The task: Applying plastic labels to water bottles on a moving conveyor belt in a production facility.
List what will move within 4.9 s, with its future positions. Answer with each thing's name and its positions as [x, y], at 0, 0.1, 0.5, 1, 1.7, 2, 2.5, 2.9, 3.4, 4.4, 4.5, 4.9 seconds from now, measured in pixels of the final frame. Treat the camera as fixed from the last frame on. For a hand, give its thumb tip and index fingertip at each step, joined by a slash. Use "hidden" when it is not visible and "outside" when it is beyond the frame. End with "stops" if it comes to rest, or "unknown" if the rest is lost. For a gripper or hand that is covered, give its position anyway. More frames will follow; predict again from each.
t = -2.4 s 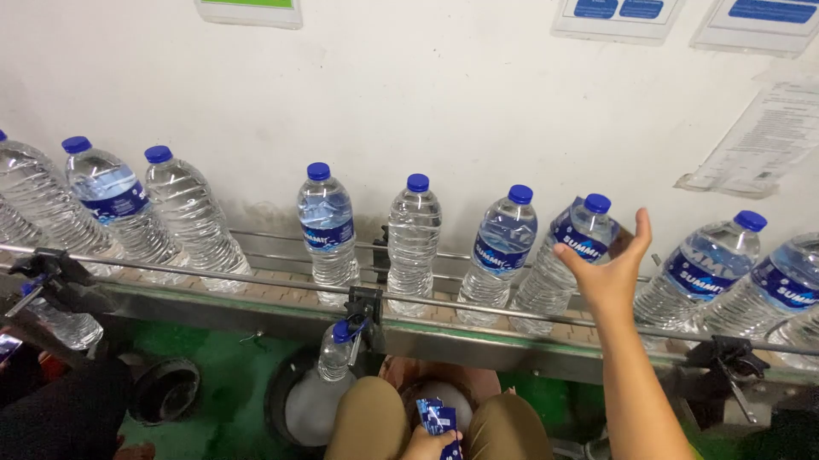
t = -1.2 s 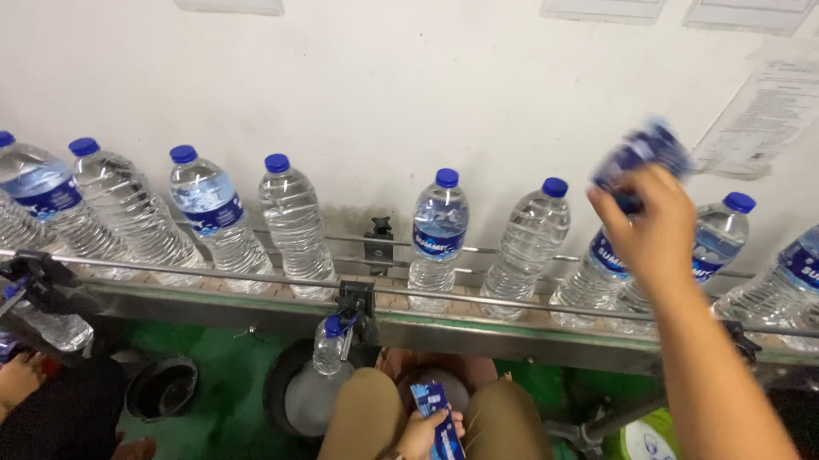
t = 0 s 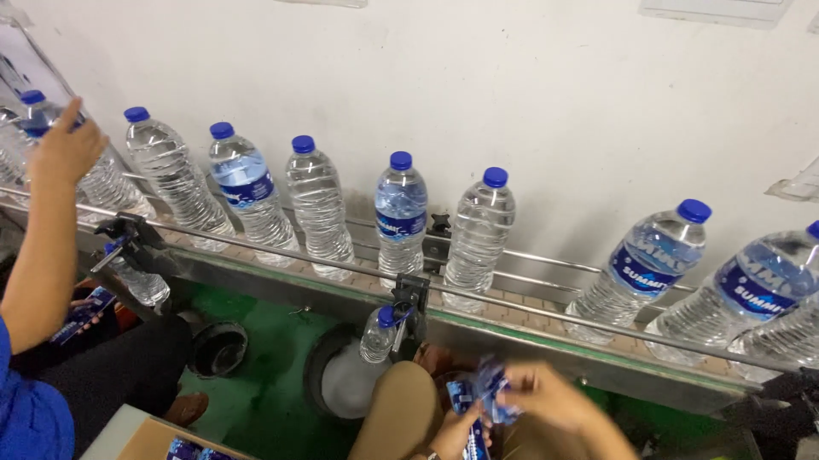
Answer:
blue plastic sleeve label: [493, 390] [534, 294] [561, 204] [620, 257] [784, 300] [784, 300] [784, 300] [784, 300] [784, 300] hidden hidden hidden
blue plastic sleeve label: hidden hidden hidden hidden hidden [494, 424] [658, 188] [673, 219] [712, 246] outside stops
blue plastic sleeve label: hidden hidden hidden hidden hidden hidden hidden hidden hidden [532, 384] [623, 269] [653, 227]
left hand: [481, 395]/[488, 420] [486, 402]/[489, 416] [484, 414]/[478, 416] [484, 416]/[481, 421] [485, 415]/[468, 432] [482, 406]/[482, 425] [488, 418]/[492, 422] [483, 419]/[488, 423] [478, 419]/[486, 426] [493, 411]/[493, 418] [485, 414]/[496, 423] [483, 415]/[485, 417]
right hand: [493, 401]/[484, 401] [527, 315]/[519, 318] [532, 214]/[552, 175] [556, 295]/[635, 260] [483, 411]/[478, 401] [496, 415]/[492, 413] [620, 196]/[623, 197] [626, 214]/[648, 185] [657, 258]/[786, 231] [518, 407]/[520, 408] [607, 310]/[597, 287] [619, 245]/[690, 193]

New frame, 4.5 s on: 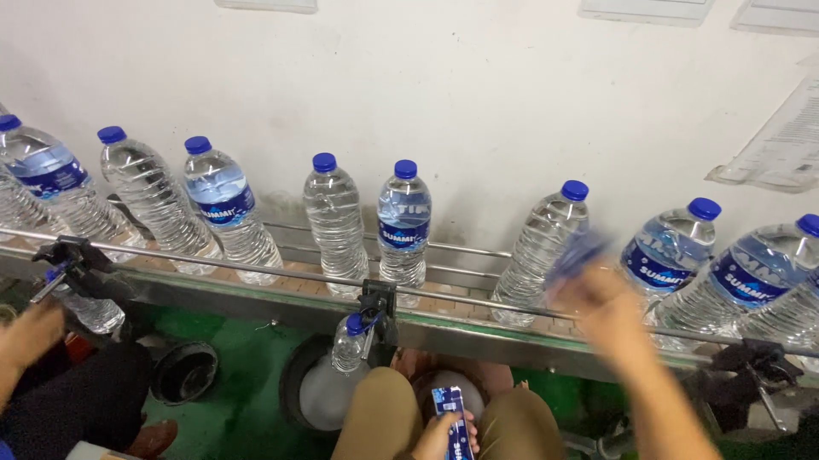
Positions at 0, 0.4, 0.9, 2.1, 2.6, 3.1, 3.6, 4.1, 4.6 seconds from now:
stack of blue plastic labels: [452, 417] [446, 416] [445, 415] [445, 416] [443, 417] [433, 411] [445, 419] stops
blue plastic sleeve label: [576, 259] [599, 217] [793, 278] [793, 278] [793, 278] hidden hidden hidden hidden
blue plastic sleeve label: hidden hidden hidden [559, 235] [611, 255] [704, 268] stops
blue plastic sleeve label: hidden hidden hidden hidden hidden [458, 422] [584, 217] [558, 229] [603, 250]
left hand: [462, 410]/[473, 418] [460, 411]/[463, 413] [457, 402]/[452, 410] [457, 412]/[459, 416] [456, 411]/[449, 417] [454, 398]/[454, 410] [456, 411]/[461, 410] [459, 411]/[454, 419] [457, 417]/[459, 419]
right hand: [567, 299]/[557, 278] [574, 236]/[634, 183] [542, 347]/[584, 328] [534, 241]/[621, 198] [565, 278]/[668, 242] [453, 414]/[448, 406] [561, 246]/[565, 235] [531, 245]/[610, 196] [491, 384]/[520, 362]

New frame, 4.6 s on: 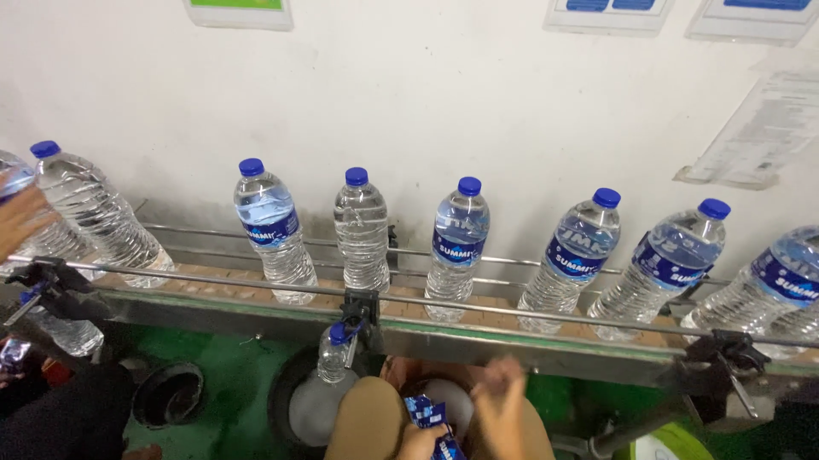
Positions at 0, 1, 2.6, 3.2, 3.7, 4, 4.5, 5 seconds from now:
blue plastic sleeve label: hidden [519, 259] [625, 252] [625, 252] [625, 252] [625, 252] hidden hidden
blue plastic sleeve label: hidden hidden hidden [445, 435] [460, 430] [485, 370] [537, 202] [588, 257]
left hand: [447, 424]/[449, 426] [439, 413]/[448, 418] [451, 446]/[453, 444] [445, 415]/[434, 430] [446, 426]/[449, 429] [455, 416]/[460, 431] [453, 423]/[457, 430] [451, 414]/[437, 430]
right hand: [477, 387]/[505, 364] [505, 284]/[503, 285] [459, 402]/[454, 400] [443, 425]/[435, 425] [470, 418]/[480, 426] [478, 387]/[478, 381] [524, 216]/[548, 177] [548, 287]/[634, 265]

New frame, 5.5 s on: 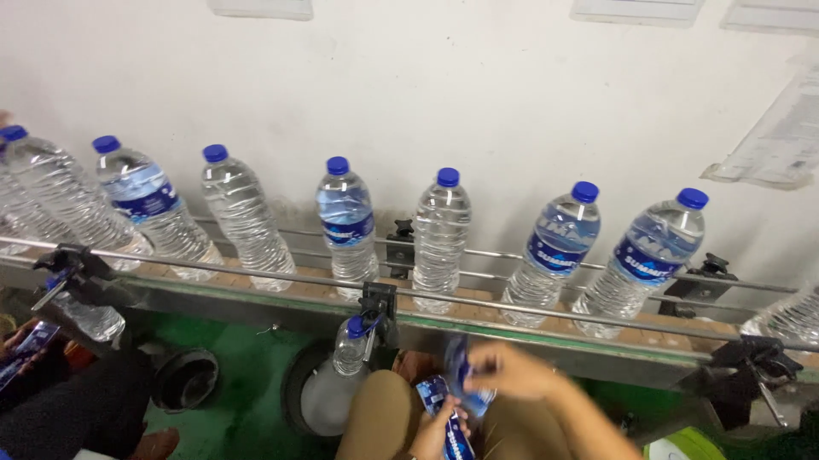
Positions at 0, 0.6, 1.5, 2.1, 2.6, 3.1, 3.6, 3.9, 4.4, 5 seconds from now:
blue plastic sleeve label: [463, 373] [522, 205] [721, 266] [721, 266] [721, 266] [721, 266] [721, 266] hidden hidden hidden
blue plastic sleeve label: hidden hidden hidden [468, 425] [600, 158] [573, 243] [648, 252] stops
blue plastic sleeve label: hidden hidden hidden hidden hidden hidden hidden [462, 427] [496, 346] [553, 215]
left hand: [451, 394]/[460, 402] [457, 411]/[461, 417] [456, 416]/[454, 419] [460, 400]/[458, 417] [464, 415]/[472, 416] [454, 414]/[459, 416] [455, 414]/[461, 418] [464, 414]/[459, 422] [462, 403]/[462, 411] [457, 415]/[461, 418]
right hand: [463, 389]/[458, 389] [511, 218]/[549, 170] [563, 323]/[622, 304] [464, 422]/[458, 426] [553, 182]/[565, 174] [541, 258]/[624, 214] [486, 404]/[505, 378] [457, 418]/[453, 417] [494, 359]/[493, 354] [527, 233]/[581, 171]

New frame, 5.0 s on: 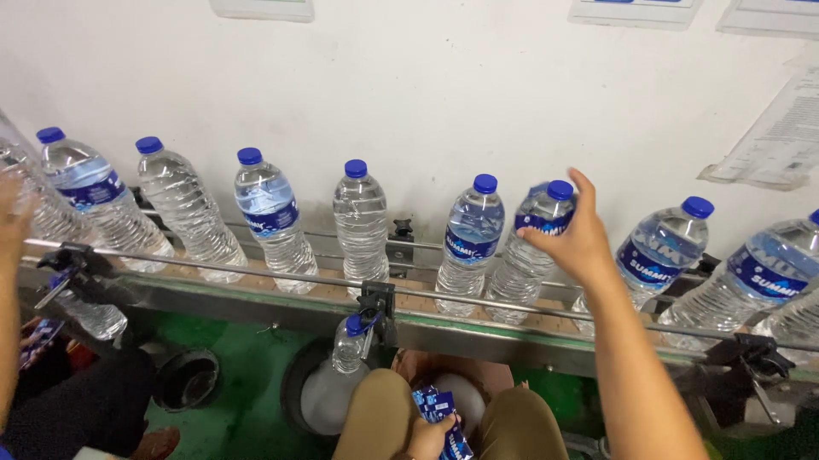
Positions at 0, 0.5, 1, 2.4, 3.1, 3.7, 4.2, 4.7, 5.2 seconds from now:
blue plastic sleeve label: [544, 215] [582, 244] [582, 244] [582, 244] hidden hidden hidden hidden hidden
blue plastic sleeve label: hidden hidden [475, 330] [611, 225] [724, 268] [724, 268] [724, 268] hidden hidden
blue plastic sleeve label: hidden hidden hidden hidden [471, 417] [557, 191] [591, 253] [697, 262] [697, 262]
left hand: [454, 414]/[457, 417] [453, 406]/[446, 421] [450, 396]/[458, 408] [450, 411]/[450, 411] [456, 398]/[448, 415] [462, 413]/[467, 421] [456, 412]/[453, 417] [457, 414]/[447, 418] [455, 398]/[459, 420]
right hand: [519, 233]/[570, 171] [539, 319]/[572, 302] [464, 350]/[475, 359] [581, 236]/[686, 187] [468, 409]/[465, 418] [539, 206]/[554, 180] [558, 271]/[640, 235] [465, 406]/[467, 391] [475, 403]/[462, 399]

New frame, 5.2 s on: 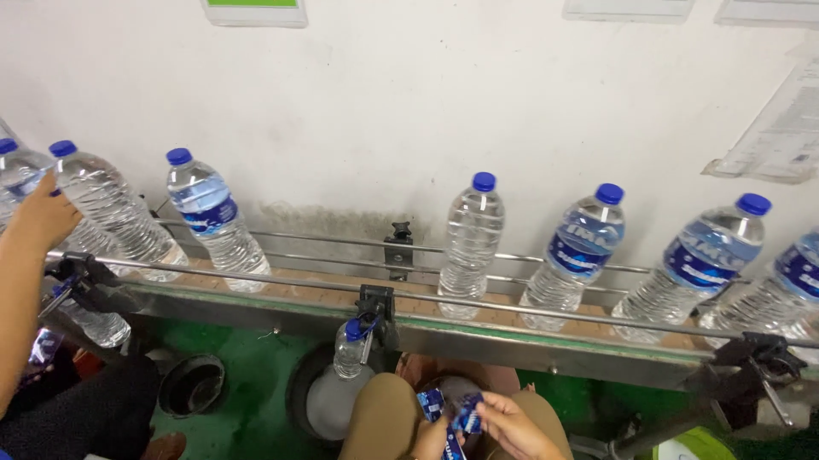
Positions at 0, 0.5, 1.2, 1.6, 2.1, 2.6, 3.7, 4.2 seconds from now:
blue plastic sleeve label: [468, 413] [528, 180] [609, 217] [642, 248] [717, 263] [717, 263] hidden hidden
blue plastic sleeve label: hidden hidden hidden hidden hidden hidden [591, 167] [493, 228]
left hand: [455, 400]/[459, 423] [462, 418]/[469, 424] [454, 424]/[462, 428] stops
right hand: [474, 405]/[461, 401] [526, 193]/[534, 171] [594, 234]/[679, 188] [619, 260]/[712, 236] [659, 309]/[716, 297] [468, 409]/[470, 403] [545, 190]/[558, 195] [470, 244]/[538, 188]

